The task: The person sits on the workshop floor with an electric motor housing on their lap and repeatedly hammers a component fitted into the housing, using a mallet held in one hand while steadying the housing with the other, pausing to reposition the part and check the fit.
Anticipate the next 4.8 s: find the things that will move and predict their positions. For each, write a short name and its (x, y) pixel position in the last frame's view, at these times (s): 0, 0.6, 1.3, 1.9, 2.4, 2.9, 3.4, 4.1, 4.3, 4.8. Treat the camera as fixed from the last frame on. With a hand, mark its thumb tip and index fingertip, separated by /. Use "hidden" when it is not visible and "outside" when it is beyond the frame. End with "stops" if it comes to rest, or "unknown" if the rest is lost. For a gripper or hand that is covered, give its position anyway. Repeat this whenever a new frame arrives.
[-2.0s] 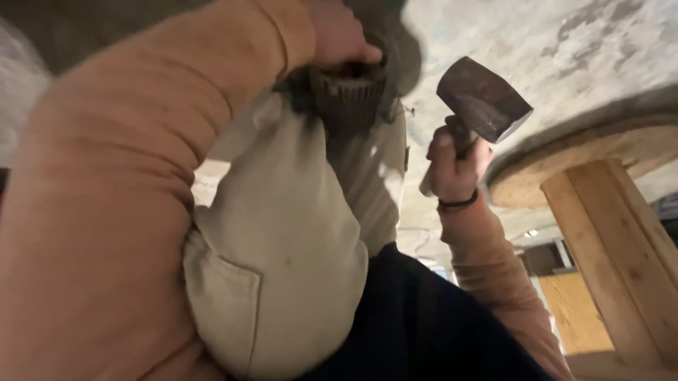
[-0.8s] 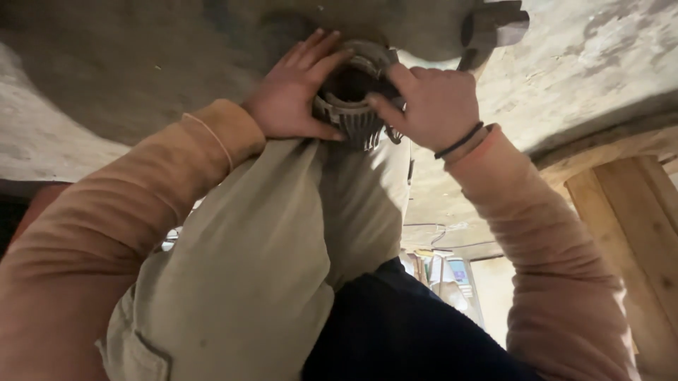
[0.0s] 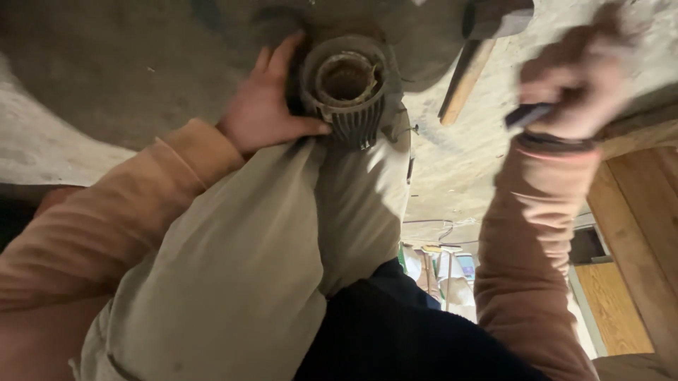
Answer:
short sledge hammer with wooden handle: (479, 48) (479, 48) (479, 48) (495, 56) (431, 56) (476, 54) (504, 37) (497, 41) stops
dark steel chisel: (546, 106) hidden hidden hidden hidden hidden hidden hidden hidden (291, 52)
left hand: (323, 129)/(297, 31) (343, 78)/(340, 49) (340, 63)/(315, 56) (342, 68)/(329, 49) (339, 67)/(330, 49) (338, 75)/(334, 55) outside (292, 81)/(284, 45) (298, 82)/(290, 44) (295, 76)/(294, 40)
right hand: (570, 45)/(551, 59) (371, 58)/(352, 55) (493, 46)/(518, 32) (479, 78)/(500, 52) (438, 84)/(458, 28) (467, 82)/(508, 20) (493, 40)/(497, 30) (388, 83)/(395, 35) (380, 113)/(405, 54) (354, 134)/(401, 89)

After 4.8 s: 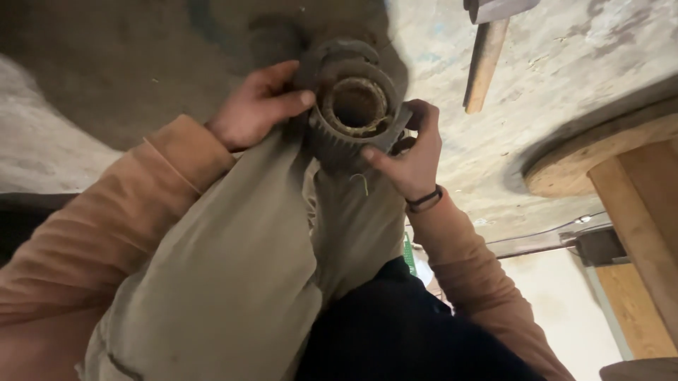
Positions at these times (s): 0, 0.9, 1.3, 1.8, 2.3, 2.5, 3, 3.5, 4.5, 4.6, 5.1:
short sledge hammer with wooden handle: (492, 34) (492, 34) (492, 34) (492, 34) (492, 34) (492, 34) (492, 34) (492, 34) (444, 156) (536, 192) (547, 198)
finned electric motor housing: (355, 112) (349, 96) (346, 98) (347, 95) (338, 100) (341, 97) (336, 104) stops
dark steel chisel: (300, 74) (306, 60) (308, 60) (312, 60) (315, 60) (347, 54) (348, 82) (358, 92) hidden hidden hidden
left hand: (305, 97)/(302, 63) (311, 87)/(304, 57) (312, 83)/(301, 50) (314, 80)/(302, 44) (324, 74)/(325, 46) (342, 68)/(350, 30) (349, 91)/(357, 69) (350, 101)/(358, 79) (342, 95)/(355, 81) (341, 92)/(353, 81) (340, 87)/(353, 78)
right hand: (363, 148)/(407, 102) (367, 132)/(408, 80) (368, 129)/(411, 80) (364, 129)/(409, 85) (355, 135)/(403, 83) (355, 130)/(404, 78) (413, 116)/(436, 79) (465, 71)/(497, 57) (431, 193)/(458, 158) (456, 204)/(471, 190) (451, 199)/(449, 205)

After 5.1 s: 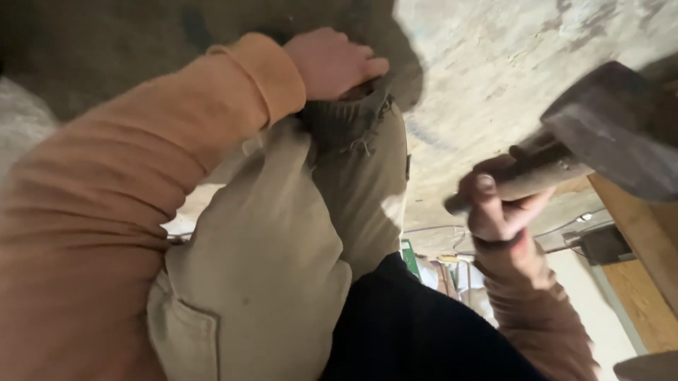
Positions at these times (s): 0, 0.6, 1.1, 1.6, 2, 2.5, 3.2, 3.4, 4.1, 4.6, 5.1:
short sledge hammer with wooden handle: (572, 157) (415, 118) (594, 156) (612, 174) (615, 162) (657, 200) (412, 136) (450, 137) (488, 56) (483, 41) (483, 41)
finned electric motor housing: (345, 106) (345, 106) (345, 106) (345, 106) (345, 106) (345, 106) (345, 106) (345, 106) (355, 99) (347, 97) (352, 92)
left hand: (361, 78)/(371, 70) (353, 86)/(357, 75) (351, 89)/(368, 82) (347, 89)/(364, 81) (350, 84)/(369, 81) (345, 83)/(367, 76) (345, 78)/(357, 77) (342, 83)/(355, 83) (332, 132)/(340, 49) (333, 134)/(336, 50) (333, 131)/(322, 44)
right hand: (472, 177)/(471, 181) (411, 162)/(427, 134) (466, 174)/(489, 156) (476, 177)/(496, 153) (476, 181)/(481, 187) (434, 169)/(443, 157) (398, 173)/(411, 153) (417, 173)/(433, 150) (468, 92)/(470, 83) (360, 102)/(369, 90) (452, 65)/(449, 55)

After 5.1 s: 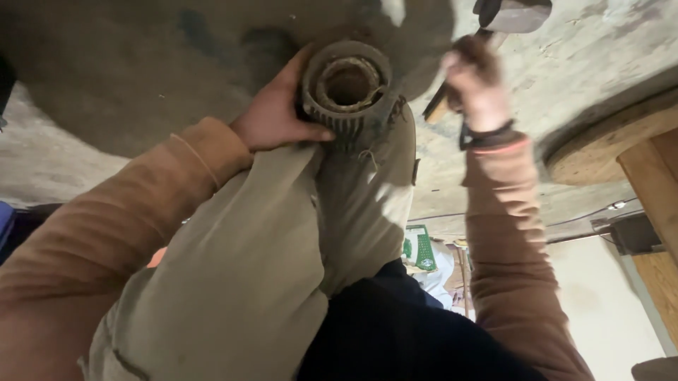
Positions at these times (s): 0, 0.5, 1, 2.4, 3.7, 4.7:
short sledge hammer with wooden handle: (489, 34) (489, 34) (489, 34) (444, 78) (406, 89) (483, 77)
finned electric motor housing: (350, 93) (340, 105) stops
dark steel chisel: (458, 90) (447, 87) (341, 63) (341, 65) hidden (306, 50)
left hand: (328, 138)/(314, 45) (323, 120)/(309, 29) (349, 79)/(346, 51) (346, 76)/(344, 63) (348, 79)/(348, 60) (318, 64)/(319, 52)
right hand: (456, 62)/(455, 49) (470, 58)/(451, 61) (448, 14)/(444, 10) (437, 101)/(461, 64) (417, 103)/(442, 66) (469, 85)/(473, 81)

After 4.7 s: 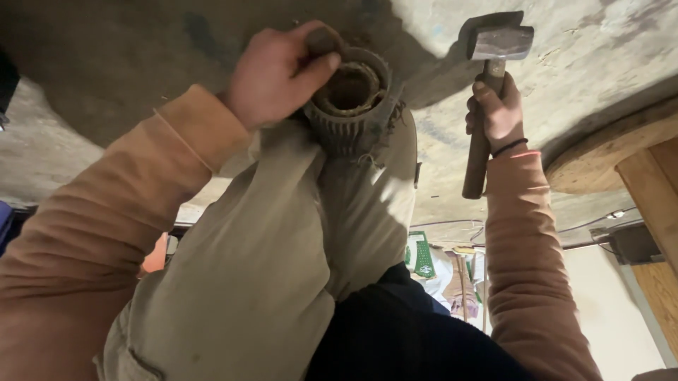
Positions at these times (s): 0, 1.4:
dark steel chisel: (323, 45) (280, 65)
left hand: (335, 60)/(335, 48) (303, 100)/(290, 50)
right hand: (478, 84)/(482, 80) (423, 113)/(450, 74)

